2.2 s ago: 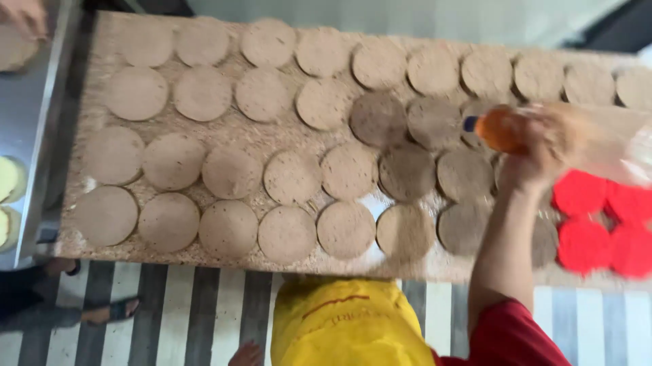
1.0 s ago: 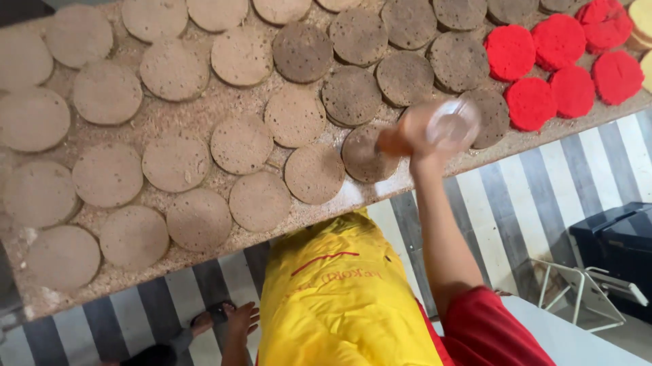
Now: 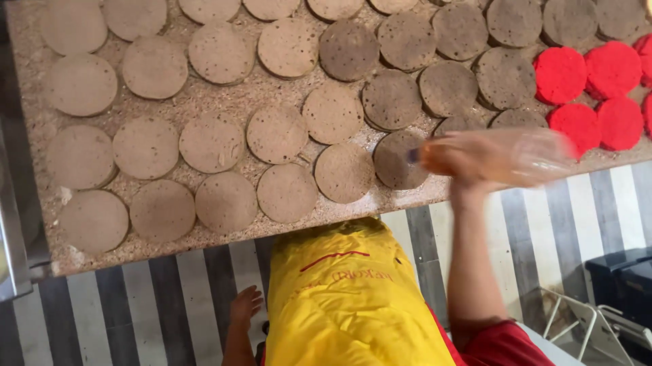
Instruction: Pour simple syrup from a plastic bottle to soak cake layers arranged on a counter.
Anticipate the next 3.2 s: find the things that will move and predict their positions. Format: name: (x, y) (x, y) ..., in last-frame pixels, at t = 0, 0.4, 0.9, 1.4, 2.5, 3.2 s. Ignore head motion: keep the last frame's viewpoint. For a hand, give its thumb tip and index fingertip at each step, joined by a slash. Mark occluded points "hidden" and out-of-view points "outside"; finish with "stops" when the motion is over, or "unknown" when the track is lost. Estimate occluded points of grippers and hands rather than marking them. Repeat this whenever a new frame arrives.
clear unlabeled plastic syrup bottle with blue cap: (494, 156) (456, 124) (457, 103) (442, 108) (462, 45) (403, 89)
left hand: (255, 285)/(256, 283) (248, 289)/(251, 287) (240, 293)/(244, 289) (245, 284)/(248, 282) (240, 291)/(249, 288) (251, 286)/(255, 284)
right hand: (456, 149)/(463, 137) (424, 123)/(438, 114) (422, 106)/(453, 96) (430, 116)/(457, 103) (427, 52)/(450, 37) (415, 71)/(419, 61)

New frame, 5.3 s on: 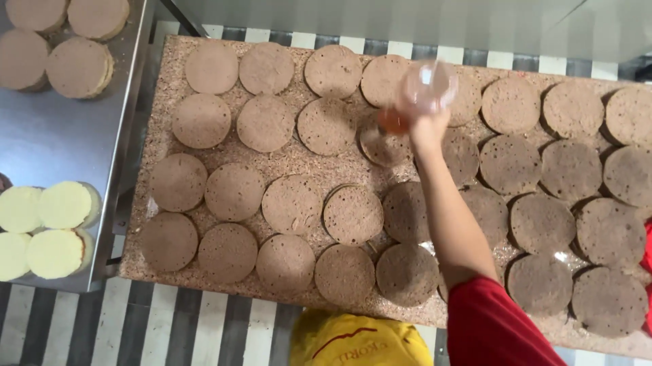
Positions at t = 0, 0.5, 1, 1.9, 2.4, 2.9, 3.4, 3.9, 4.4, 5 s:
clear unlabeled plastic syrup bottle with blue cap: (419, 96) (471, 112) (500, 226) (489, 216) (444, 240) (474, 232) (431, 299) (412, 319) (446, 338) (454, 318)
right hand: (423, 91)/(432, 80) (477, 103)/(483, 93) (460, 210)/(471, 201) (462, 211)/(474, 205) (424, 238)/(450, 225) (450, 237)/(459, 232) (416, 293)/(427, 290) (412, 315)/(436, 308) (430, 338)/(448, 326) (431, 313)/(445, 311)

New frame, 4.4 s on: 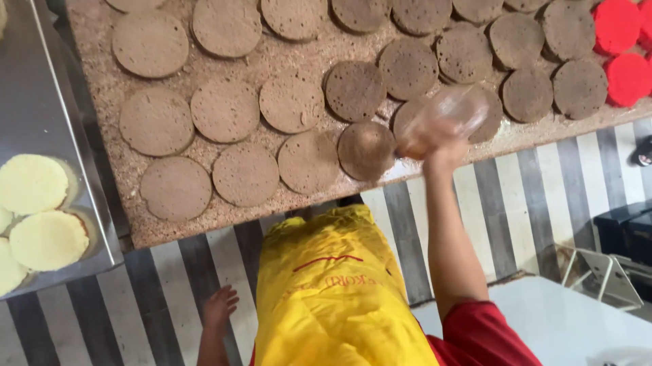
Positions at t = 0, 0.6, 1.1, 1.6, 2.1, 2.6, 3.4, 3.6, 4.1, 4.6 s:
clear unlabeled plastic syrup bottle with blue cap: (441, 122) (445, 88) (350, 105) (335, 122) (358, 121) (357, 84) outside outside outside outside
left hand: (227, 286)/(232, 284) (235, 295)/(239, 295) (244, 294)/(250, 291) (239, 320)/(245, 314) (233, 305)/(239, 300) (233, 295)/(238, 289) (237, 294)/(246, 287) (238, 306)/(252, 294) (234, 292)/(239, 286) (231, 293)/(248, 282)
right hand: (428, 126)/(440, 114) (424, 97)/(437, 86) (337, 115)/(358, 94) (337, 121)/(336, 120) (359, 120)/(356, 116) (340, 100)/(344, 89) (324, 2)/outside outside outside outside

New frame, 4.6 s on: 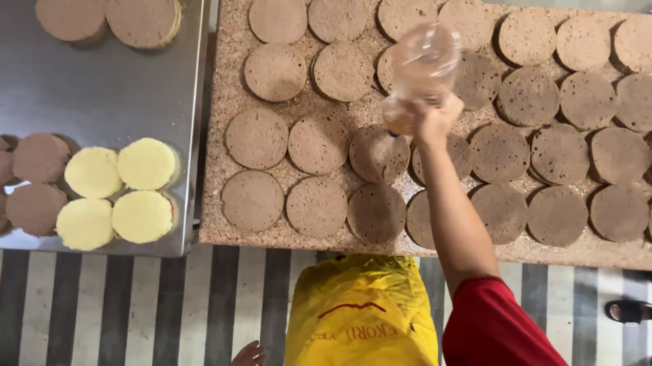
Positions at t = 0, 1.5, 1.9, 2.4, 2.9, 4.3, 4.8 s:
clear unlabeled plastic syrup bottle with blue cap: (420, 77) outside outside outside hidden hidden hidden
left hand: (243, 338)/(261, 329) outside outside outside unknown

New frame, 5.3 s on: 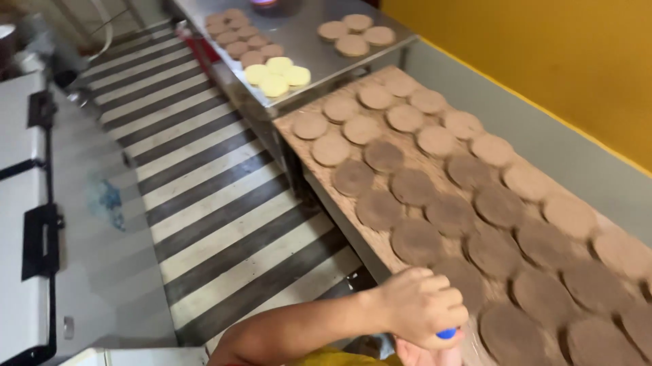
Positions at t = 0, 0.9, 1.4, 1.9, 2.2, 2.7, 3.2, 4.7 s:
amber syrup bottle with blue label: (438, 341) (390, 81) (358, 80) (351, 88) (337, 85) (329, 100) (328, 112) (326, 111)
left hand: (462, 336)/(446, 317) (223, 186)/(226, 177) unknown
right hand: (469, 350)/(455, 340) (380, 92)/(402, 86) (355, 101)/(378, 100) (353, 114)/(371, 118) (341, 110)/(364, 114) (325, 135)/(348, 141) (327, 143)/(347, 150) (327, 140)/(348, 145)

